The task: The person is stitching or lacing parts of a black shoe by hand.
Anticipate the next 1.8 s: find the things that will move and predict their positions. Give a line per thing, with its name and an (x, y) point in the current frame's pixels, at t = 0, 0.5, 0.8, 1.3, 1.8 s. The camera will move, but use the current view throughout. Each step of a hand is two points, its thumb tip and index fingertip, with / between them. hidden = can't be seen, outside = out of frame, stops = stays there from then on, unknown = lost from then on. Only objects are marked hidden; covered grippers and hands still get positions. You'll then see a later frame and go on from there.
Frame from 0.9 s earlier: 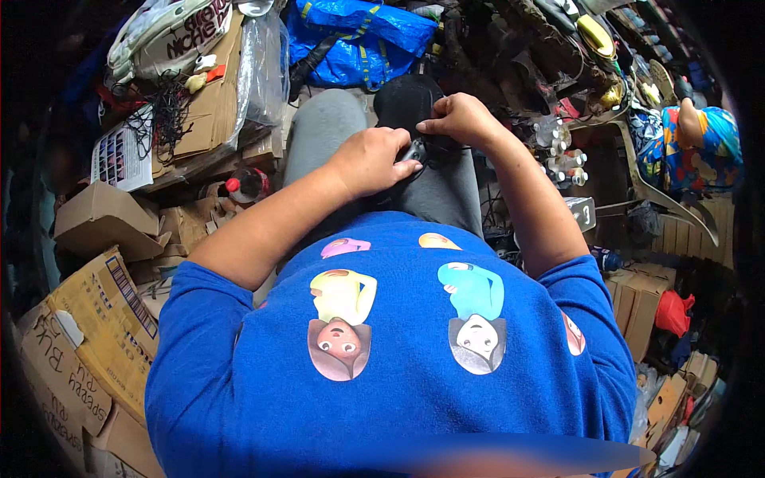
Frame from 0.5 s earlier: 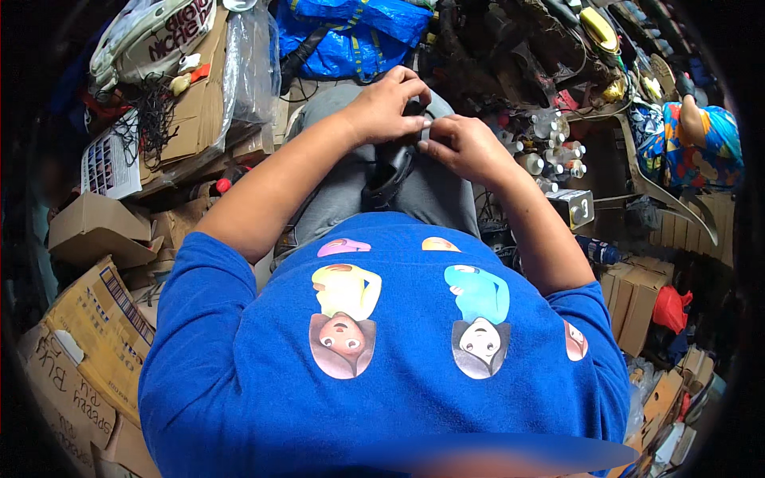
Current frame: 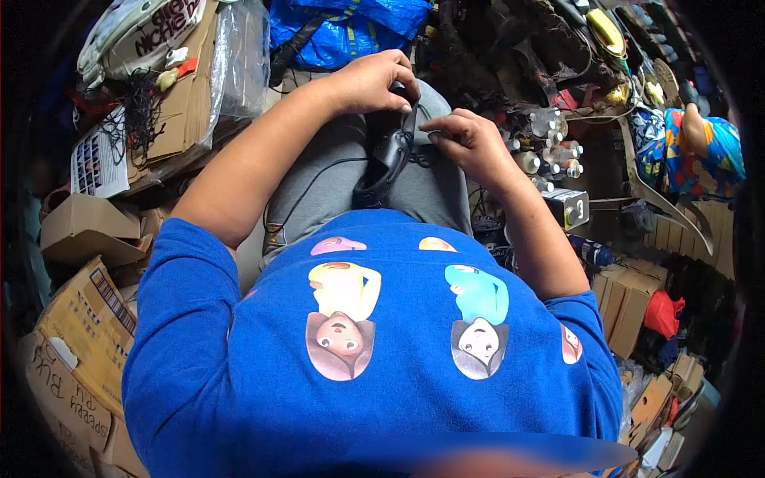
black shoelace: (421, 152) (412, 139) (414, 137) (414, 140) (425, 148)
left hand: (402, 110)/(411, 96) (389, 118)/(413, 99) (393, 119)/(417, 100) (380, 113)/(400, 87) (262, 87)/(258, 80)
right hand: (436, 141)/(428, 129) (427, 137)/(420, 129) (429, 138)/(422, 127) (421, 144)/(429, 131) (451, 153)/(450, 149)

